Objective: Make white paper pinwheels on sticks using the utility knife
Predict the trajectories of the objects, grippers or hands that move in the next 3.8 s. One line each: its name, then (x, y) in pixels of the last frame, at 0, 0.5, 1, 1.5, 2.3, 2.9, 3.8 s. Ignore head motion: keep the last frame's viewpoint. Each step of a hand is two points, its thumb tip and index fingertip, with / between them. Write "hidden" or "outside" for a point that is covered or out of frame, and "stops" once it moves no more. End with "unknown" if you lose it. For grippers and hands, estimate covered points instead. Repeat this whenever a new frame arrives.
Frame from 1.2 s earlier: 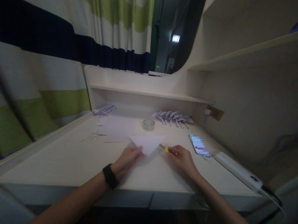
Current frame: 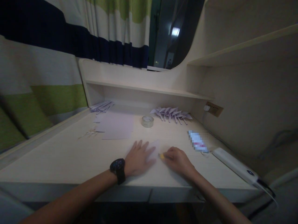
yellow utility knife: (172, 159) (172, 160) (171, 160) (170, 159) (171, 157) (177, 144) (177, 139)
white paper folded into a triangle: (153, 151) (152, 151) (149, 151) (150, 151) (150, 150) (148, 145) (148, 140)
left hand: (155, 161)/(156, 148) (154, 153)/(156, 144) (149, 152)/(154, 146) (149, 151)/(154, 146) (148, 151)/(154, 146) (149, 156)/(148, 143) (147, 144)/(145, 133)
right hand: (164, 158)/(162, 158) (162, 161)/(160, 159) (161, 160)/(158, 158) (160, 160)/(157, 159) (164, 163)/(161, 161) (172, 139)/(176, 143) (156, 141)/(155, 138)

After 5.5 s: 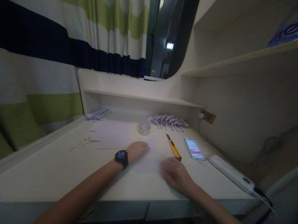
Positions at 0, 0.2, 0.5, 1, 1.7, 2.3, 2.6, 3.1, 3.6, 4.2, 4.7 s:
white paper folded into a triangle: hidden (150, 145) (148, 146) (149, 144) (143, 149) (143, 149) (143, 149) hidden hidden hidden hidden
white rectangular paper strip: (149, 165) (148, 165) (146, 164) (148, 158) (143, 136) (146, 139) (147, 136) (141, 150) (146, 144) stops
right hand: (163, 173)/(159, 170) (158, 171)/(157, 163) (156, 168)/(156, 163) (156, 160)/(156, 156) (155, 144)/(154, 131) (153, 142)/(152, 139) (154, 140)/(154, 139) (152, 148)/(152, 146) (151, 146)/(153, 139) (152, 138)/(153, 140) (154, 135)/(154, 140)

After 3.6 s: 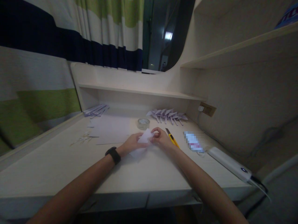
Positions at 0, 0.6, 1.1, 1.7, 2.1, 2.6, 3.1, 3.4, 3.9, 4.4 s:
white rectangular paper strip: (145, 138) (145, 137) (146, 139) (146, 135) (149, 151) (146, 141) (145, 140) (145, 140) (145, 142) (145, 143)
right hand: (150, 140)/(152, 133) (151, 132)/(152, 134) (152, 129)/(153, 134) (149, 133)/(150, 136) (147, 143)/(148, 146) (153, 136)/(153, 136) (152, 138)/(150, 134) (153, 138)/(151, 135) (153, 137)/(152, 136) (152, 134)/(150, 137)

